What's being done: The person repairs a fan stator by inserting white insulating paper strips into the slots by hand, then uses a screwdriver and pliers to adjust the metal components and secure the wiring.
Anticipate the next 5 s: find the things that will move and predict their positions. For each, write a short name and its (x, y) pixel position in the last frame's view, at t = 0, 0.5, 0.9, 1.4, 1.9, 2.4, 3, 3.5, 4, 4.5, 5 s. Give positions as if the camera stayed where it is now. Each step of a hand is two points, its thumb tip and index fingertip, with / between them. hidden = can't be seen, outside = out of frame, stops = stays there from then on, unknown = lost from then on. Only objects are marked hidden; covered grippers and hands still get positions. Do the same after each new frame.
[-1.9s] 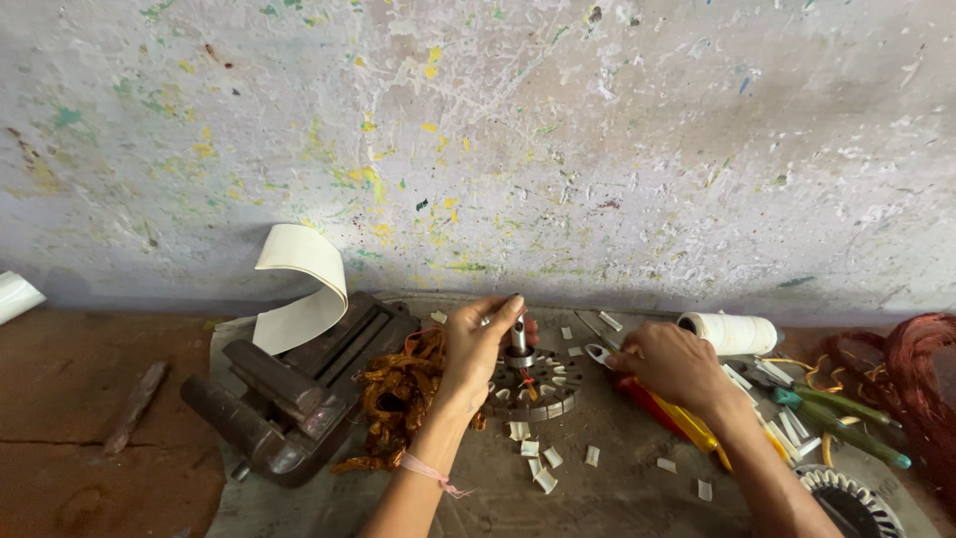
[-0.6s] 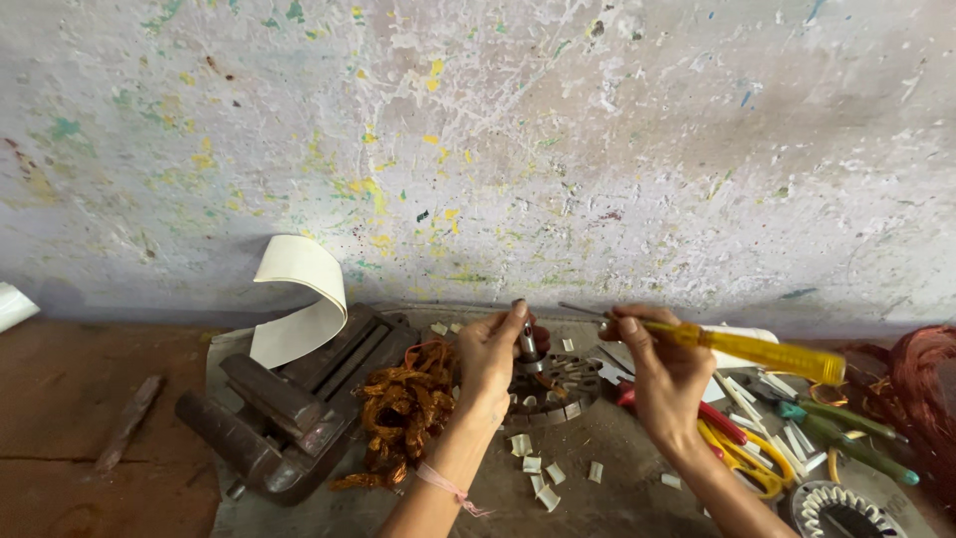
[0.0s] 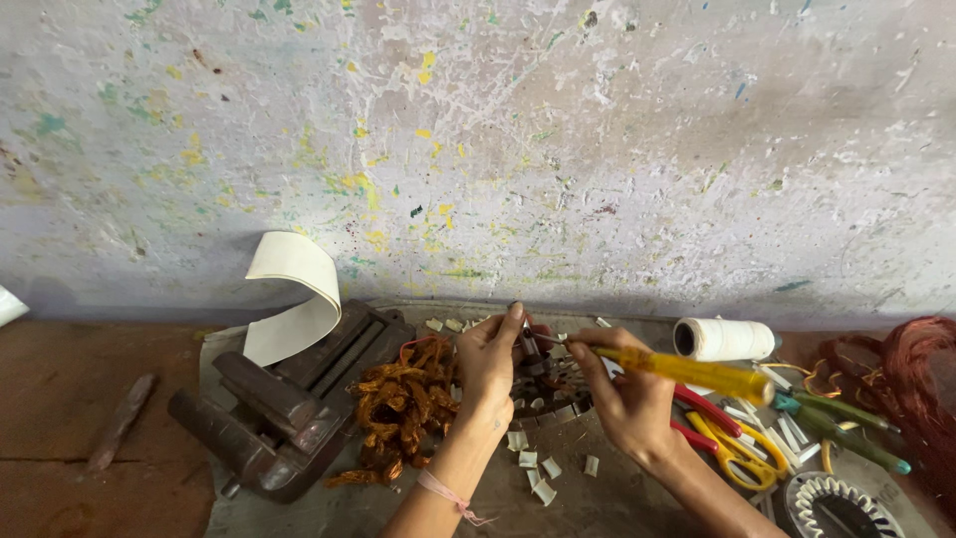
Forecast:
yellow-handled screwdriver: (657, 363) (654, 356) (640, 312) (643, 400) (640, 362) (669, 321) (671, 356) (672, 337) (670, 339) (671, 350) (672, 351)
right hand: (577, 346)/(576, 335) (582, 348)/(575, 336) (612, 310)/(591, 318) (574, 363)/(573, 353) (585, 357)/(575, 341) (596, 332)/(591, 324) (591, 347)/(583, 339) (602, 339)/(594, 332) stops

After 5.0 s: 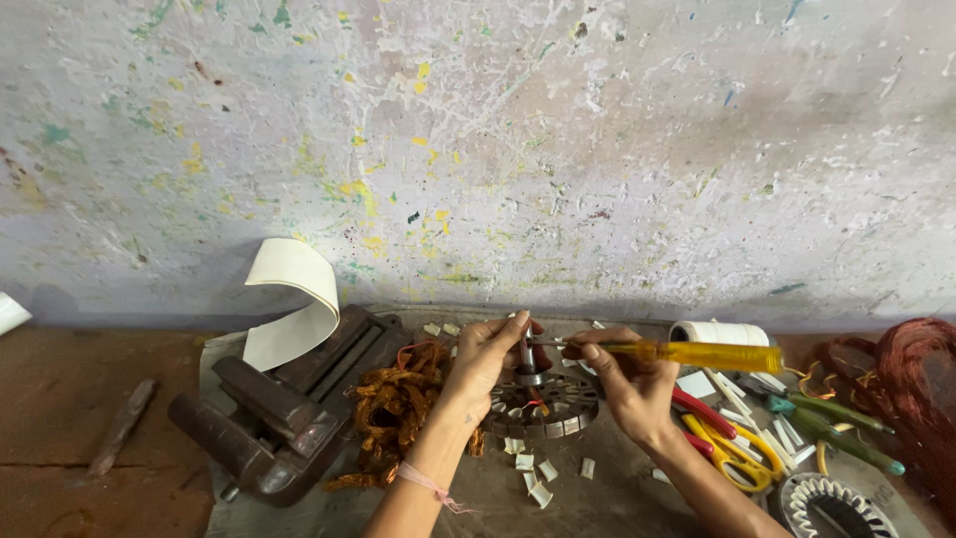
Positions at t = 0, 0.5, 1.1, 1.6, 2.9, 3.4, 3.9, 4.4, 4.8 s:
yellow-handled screwdriver: (662, 351) (658, 365) (661, 317) (649, 395) (659, 347) (620, 326) (663, 347) (658, 360) (656, 340)
right hand: (591, 343)/(582, 338) (583, 355)/(575, 346) (608, 325)/(592, 326) (580, 363)/(573, 359) (586, 345)/(583, 336) (591, 328)/(571, 335) (588, 342)/(581, 339) (582, 350)/(576, 342) (590, 343)/(580, 336)

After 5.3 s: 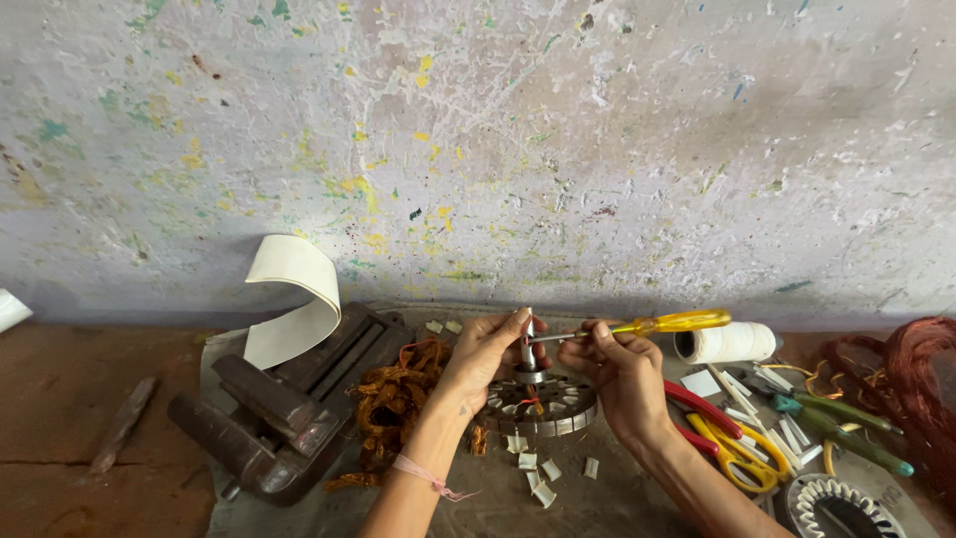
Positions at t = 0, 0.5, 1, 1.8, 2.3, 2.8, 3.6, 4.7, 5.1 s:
yellow-handled screwdriver: (635, 327) (612, 328) (663, 326) (681, 305) (648, 322) (642, 302) (598, 409) stops
right hand: (605, 325)/(585, 331) (594, 327)/(580, 328) (598, 330)/(586, 329) (632, 306)/(611, 313) (595, 330)/(581, 330) (635, 303)/(625, 315) (589, 343)/(600, 347) (538, 350)/(530, 335) (530, 353)/(535, 338)

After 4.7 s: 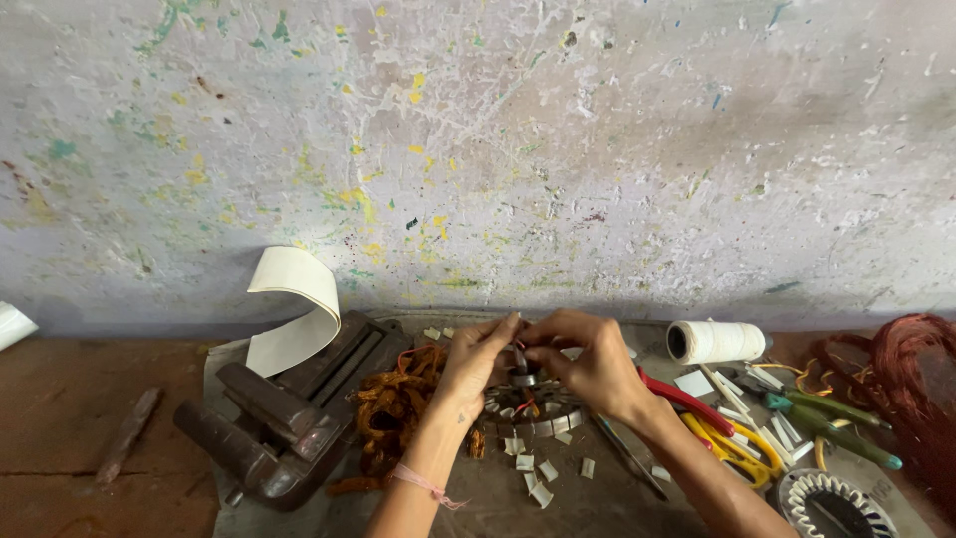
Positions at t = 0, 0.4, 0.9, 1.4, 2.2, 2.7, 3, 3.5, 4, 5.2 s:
fan stator with metal shaft: (530, 402) (532, 408) (531, 411) (532, 410) (533, 410) (529, 408) (527, 410) (533, 410) (535, 424) (549, 444)
yellow-handled screwdriver: (600, 423) (600, 423) (600, 423) (600, 423) (600, 423) (600, 423) (600, 423) (600, 423) (593, 405) (657, 266)
short red wire: (524, 407) (528, 412) (527, 405) (550, 320) (569, 258) (469, 363) (474, 355) (475, 358) (479, 373) (404, 351)
left hand: (515, 320)/(526, 332) (518, 323)/(529, 335) (520, 326)/(531, 337) (521, 323)/(531, 341) (524, 328)/(530, 345) (517, 324)/(532, 334) (519, 324)/(526, 337) (520, 327)/(528, 338) (539, 359)/(542, 365) (554, 452)/(562, 410)
right hand: (533, 354)/(525, 339) (525, 357)/(529, 342) (524, 348)/(529, 333) (581, 293)/(583, 300) (622, 281)/(614, 270) (522, 363)/(519, 302) (543, 422)/(513, 417) (552, 360)/(553, 350) (590, 399)/(595, 388) (618, 281)/(622, 268)

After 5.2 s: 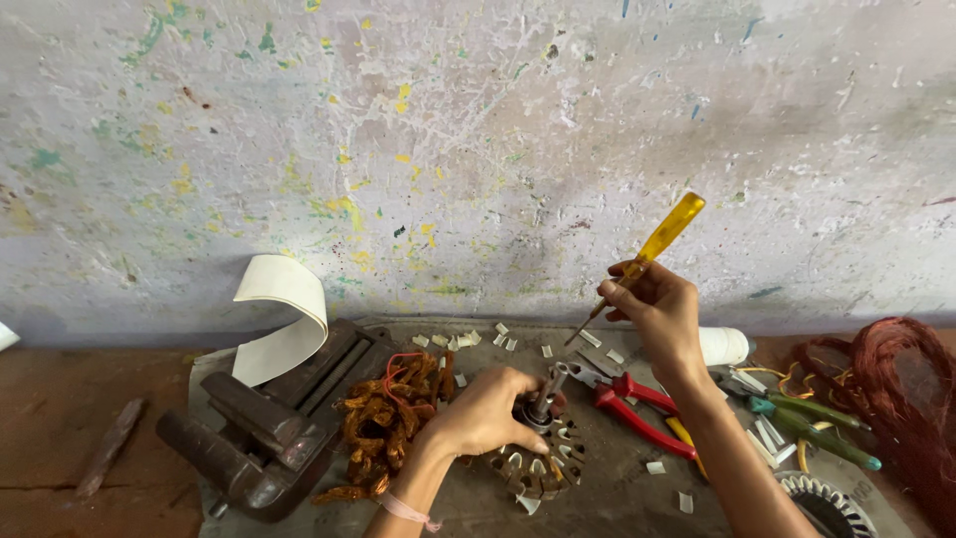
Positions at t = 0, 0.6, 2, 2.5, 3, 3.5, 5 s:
fan stator with metal shaft: (539, 447) (519, 386) (528, 393) (521, 428) (520, 426) (525, 433) (510, 370)
yellow-handled screwdriver: (635, 271) (672, 272) (620, 286) (629, 293) (644, 285) (657, 282) (585, 362)
left hand: (544, 455)/(552, 412) (520, 378)/(525, 345) (535, 379)/(533, 345) (525, 414)/(535, 378) (516, 419)/(528, 389) (541, 394)/(544, 386) (531, 374)/(539, 362)
right hand: (607, 284)/(611, 271) (626, 270)/(634, 269) (586, 295)/(583, 299) (589, 307)/(590, 307) (611, 289)/(612, 290) (620, 283)/(622, 280) (539, 365)/(545, 364)

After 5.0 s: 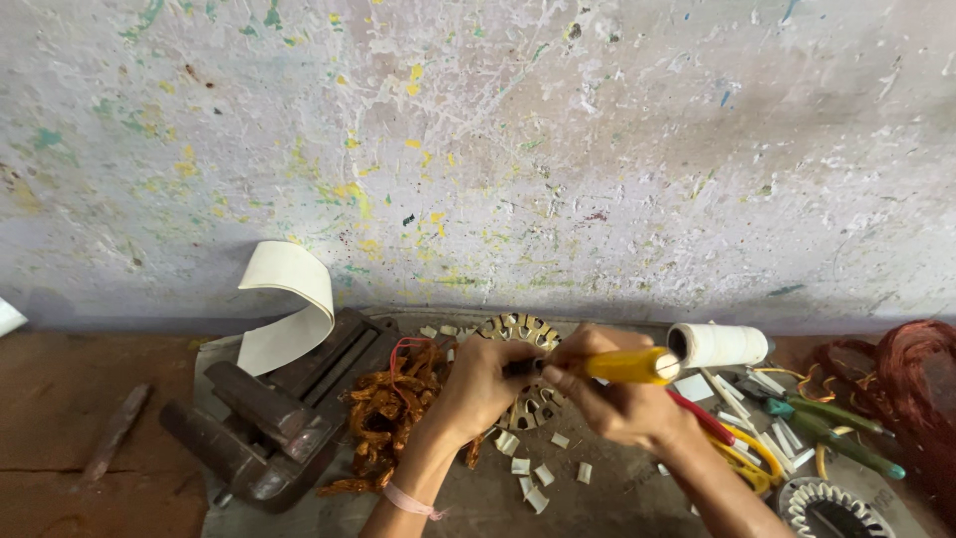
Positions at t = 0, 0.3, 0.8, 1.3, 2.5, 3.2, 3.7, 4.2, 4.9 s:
fan stator with metal shaft: (520, 371) (523, 372) (524, 373) (523, 376) (524, 376) (524, 375) (514, 385) (528, 392) (537, 394)
yellow-handled screwdriver: (600, 366) (694, 351) (601, 318) (580, 334) (637, 323) (647, 333) (709, 337) (671, 337) (635, 304)
left hand: (541, 375)/(550, 363) (524, 374)/(554, 348) (522, 376)/(545, 360) (521, 375)/(548, 354) (539, 379)/(549, 354) (534, 378)/(546, 356) (501, 321)/(509, 326) (492, 321)/(506, 330) (506, 326)/(514, 329)
right hand: (551, 367)/(558, 367) (611, 334)/(622, 335) (563, 336)/(559, 334) (543, 357)/(551, 352) (580, 328)/(587, 321) (586, 335)/(596, 326) (647, 323)/(655, 314) (607, 326)/(613, 323) (592, 306)/(591, 309)

